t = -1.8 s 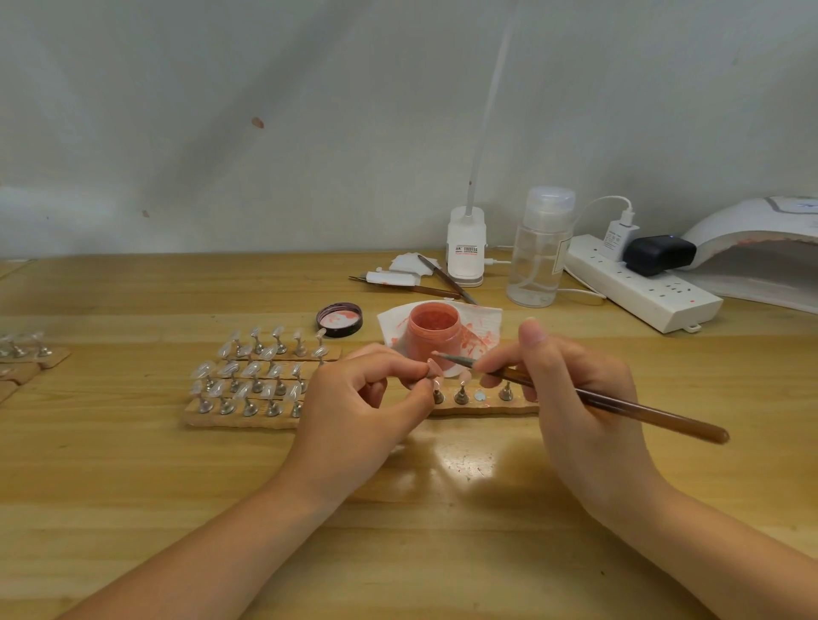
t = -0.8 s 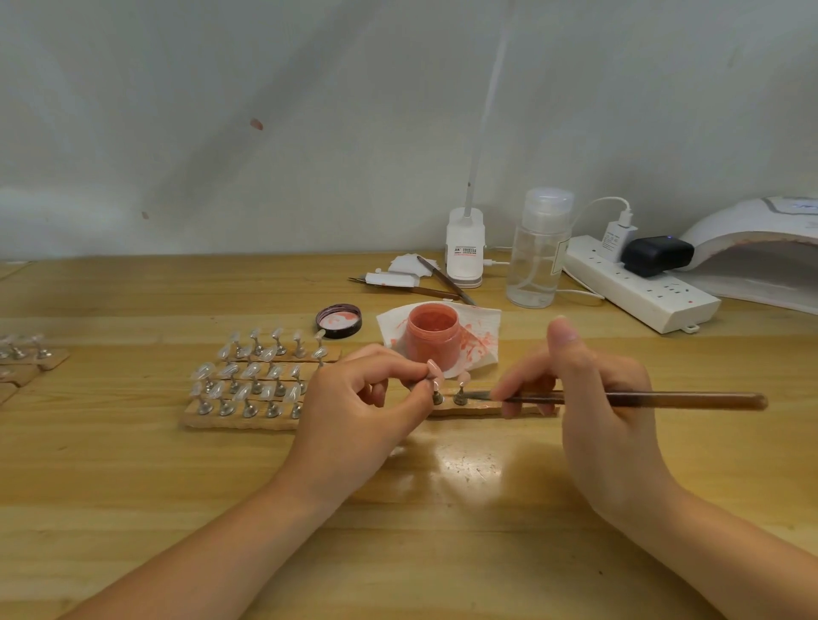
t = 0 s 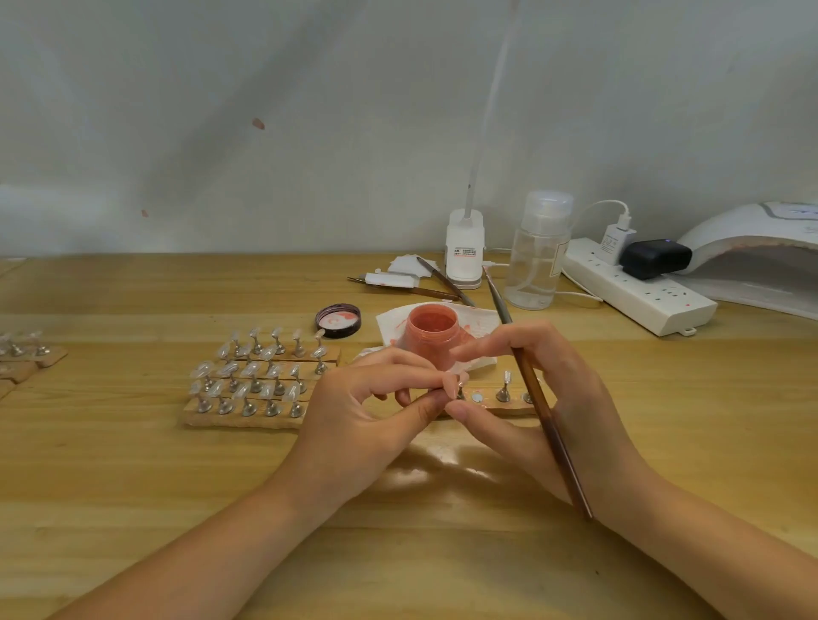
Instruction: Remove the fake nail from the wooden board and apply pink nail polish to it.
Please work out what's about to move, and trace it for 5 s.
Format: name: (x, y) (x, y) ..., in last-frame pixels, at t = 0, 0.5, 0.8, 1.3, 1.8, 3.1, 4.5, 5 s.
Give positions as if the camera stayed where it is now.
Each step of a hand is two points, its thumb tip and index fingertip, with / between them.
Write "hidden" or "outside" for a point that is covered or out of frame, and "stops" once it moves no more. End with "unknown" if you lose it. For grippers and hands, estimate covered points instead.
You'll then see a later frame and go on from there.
brown-handled nail brush: (537, 394) (531, 402) (557, 389) (544, 382) (538, 386) (583, 363) (561, 248) (464, 261)
fake nail on metal stand: (449, 386) (450, 386) (476, 367) (482, 384) (478, 388) stops
fake nail on metal stand: (504, 389) (504, 389) (504, 389) (504, 389) (504, 389) (519, 351) (418, 359) (415, 357)
left hand: (462, 400)/(470, 387) (460, 405)/(471, 394) (475, 406)/(467, 366) (452, 408)/(437, 346) (441, 406)/(437, 356) (451, 405)/(444, 350) (435, 372)/(444, 360) (425, 370)/(433, 356)
right hand: (446, 403)/(469, 343) (446, 405)/(465, 348) (461, 379)/(496, 337) (473, 387)/(486, 354) (469, 392)/(479, 360) (504, 350)/(527, 321) (513, 196)/(463, 255) (409, 258)/(447, 288)

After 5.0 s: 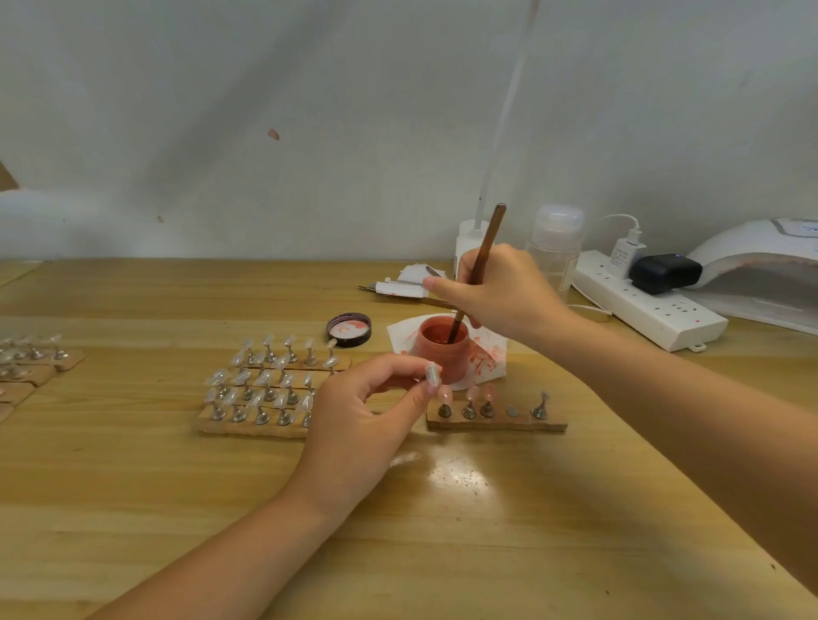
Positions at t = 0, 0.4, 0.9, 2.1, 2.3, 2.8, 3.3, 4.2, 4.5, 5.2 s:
brown-handled nail brush: (476, 275) (495, 257) (535, 273) (592, 407) (597, 417) (609, 417) (618, 413) (623, 408) (599, 404) (601, 420)
left hand: (437, 383)/(446, 371) (438, 385)/(447, 372) (446, 388)/(455, 373) (448, 389)/(456, 372) (448, 388)/(457, 369) (447, 390)/(458, 375) (443, 393)/(457, 373) (445, 392)/(458, 374) (446, 392)/(457, 373) (455, 393)/(459, 387)
right hand: (422, 271)/(459, 302) (448, 245)/(476, 277) (493, 253)/(510, 285) (512, 341)/(484, 370) (523, 351)/(487, 384) (552, 343)/(498, 389) (555, 336)/(506, 392) (564, 335)/(508, 394) (546, 338)/(493, 385) (533, 350)/(492, 385)

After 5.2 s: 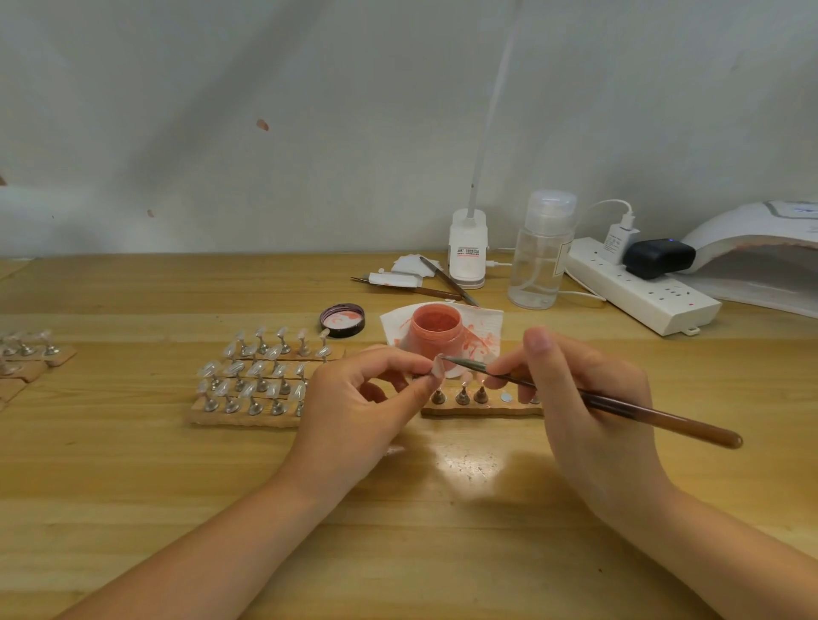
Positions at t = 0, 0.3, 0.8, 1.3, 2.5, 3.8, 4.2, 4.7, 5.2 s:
brown-handled nail brush: (592, 399) (609, 410) (597, 398) (582, 392) (494, 257) (540, 255) (560, 268) (608, 341) (577, 391)
right hand: (523, 331)/(483, 368) (537, 329)/(491, 382) (535, 325)/(484, 372) (524, 326)/(475, 370) (427, 248)/(466, 277) (486, 229)/(510, 268) (510, 237)/(530, 276) (555, 286)/(528, 318) (511, 328)/(479, 366)

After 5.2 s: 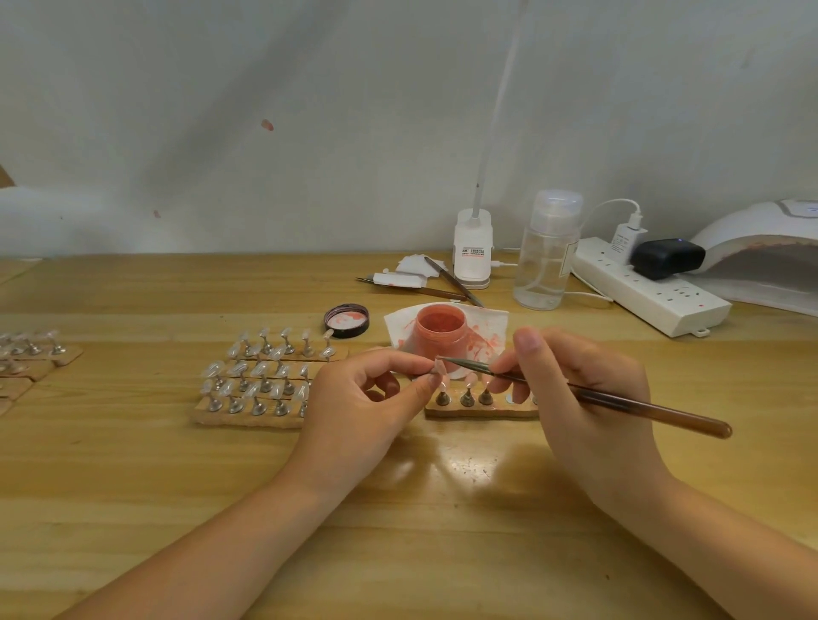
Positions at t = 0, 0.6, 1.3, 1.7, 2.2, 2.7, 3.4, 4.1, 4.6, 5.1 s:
brown-handled nail brush: (584, 394) (591, 403) (584, 393) (593, 394) (576, 395) (580, 401) (601, 393) (581, 398) (579, 406) (556, 357)
left hand: (449, 376)/(448, 371) (443, 378)/(448, 375) (446, 377)/(445, 375) (445, 376)/(446, 376) (443, 376)/(445, 375) (444, 378)/(446, 374) (447, 377)/(448, 374) (448, 377)/(449, 355) (444, 374)/(445, 360) (440, 370)/(449, 350)
right hand: (517, 330)/(484, 368) (525, 339)/(487, 383) (525, 327)/(487, 369) (532, 326)/(492, 374) (521, 331)/(483, 374) (524, 337)/(485, 384) (540, 316)/(500, 374) (531, 327)/(485, 381) (507, 339)/(477, 394) (511, 306)/(483, 336)

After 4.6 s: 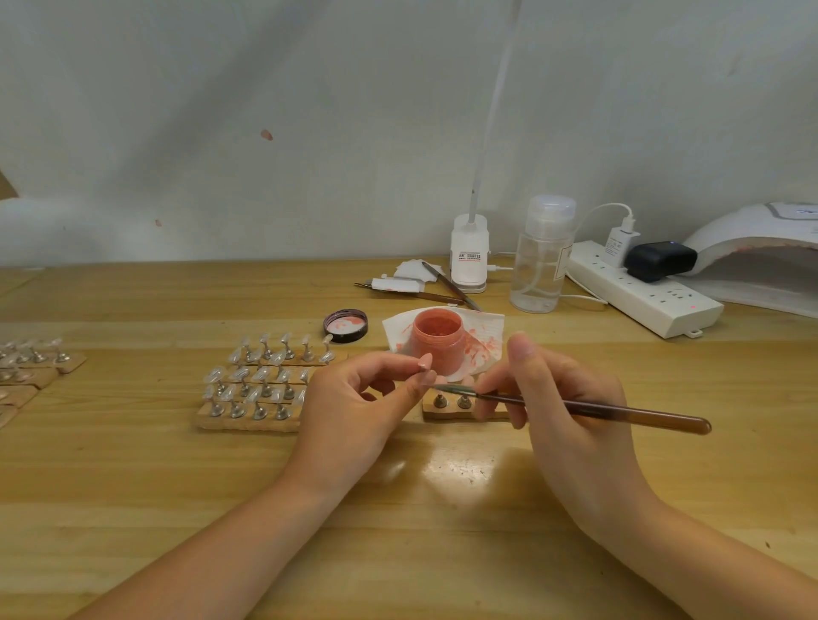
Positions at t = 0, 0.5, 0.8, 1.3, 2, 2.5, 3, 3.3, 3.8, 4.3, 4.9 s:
brown-handled nail brush: (570, 407) (549, 359) (553, 357) (604, 375) (528, 406) (600, 343) (578, 389) (569, 392) (597, 398) (608, 386) (561, 445)
fake nail on metal stand: (424, 363) (424, 362) (426, 363) (435, 364) (453, 379) (521, 325) (512, 382) (508, 388) stops
fake nail on metal stand: hidden hidden hidden hidden (542, 390) (542, 390) (542, 390) (542, 390) (545, 389) (562, 364) (500, 405)
left hand: (440, 377)/(441, 364) (436, 373)/(445, 354) (436, 377)/(445, 356) (441, 377)/(454, 366) (458, 392)/(476, 377) (475, 397)/(454, 350) (458, 411)/(444, 345) (448, 410)/(446, 351) (448, 408)/(444, 350) (448, 407)/(449, 350) (486, 417)/(486, 385)
right hand: (501, 342)/(472, 396) (504, 310)/(478, 339) (507, 309)/(481, 336) (577, 300)/(510, 330) (444, 390)/(457, 349) (502, 321)/(531, 295) (500, 383)/(512, 356) (498, 390)/(507, 366) (526, 403)/(530, 371) (541, 371)/(554, 358) (482, 410)/(500, 394)

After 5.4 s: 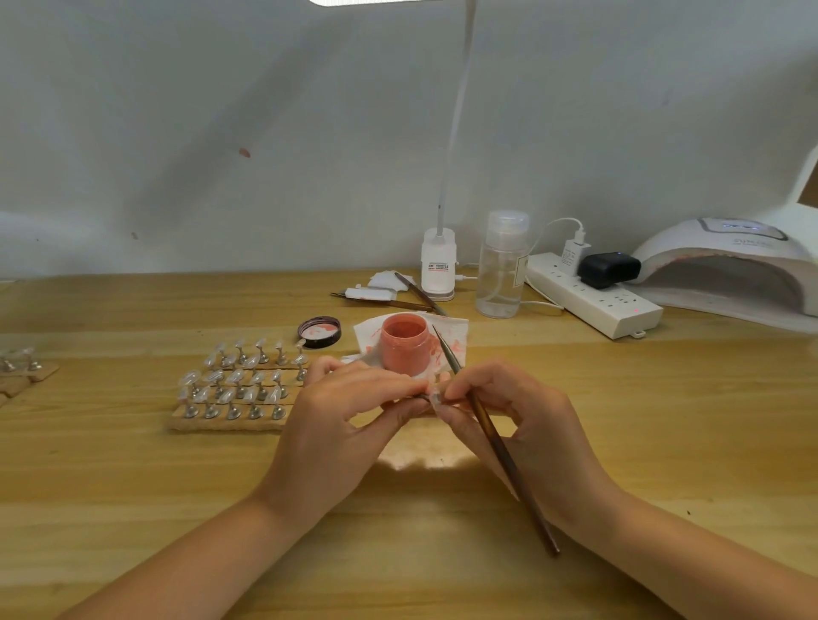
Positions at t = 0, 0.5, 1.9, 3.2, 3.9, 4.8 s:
brown-handled nail brush: (495, 440) (568, 293) (480, 262) (526, 338) (517, 383) (524, 391)
fake nail on metal stand: (433, 399) (389, 357) (385, 354) (391, 355) (397, 362) (395, 361)
left hand: (438, 410)/(440, 378) (396, 368)/(406, 351) (395, 368)/(400, 346) (394, 371)/(406, 351) stops
right hand: (429, 414)/(437, 392) (534, 253)/(475, 296) (443, 240)/(456, 273) (474, 309)/(453, 296) (462, 325)/(434, 357) (474, 327)/(442, 377)

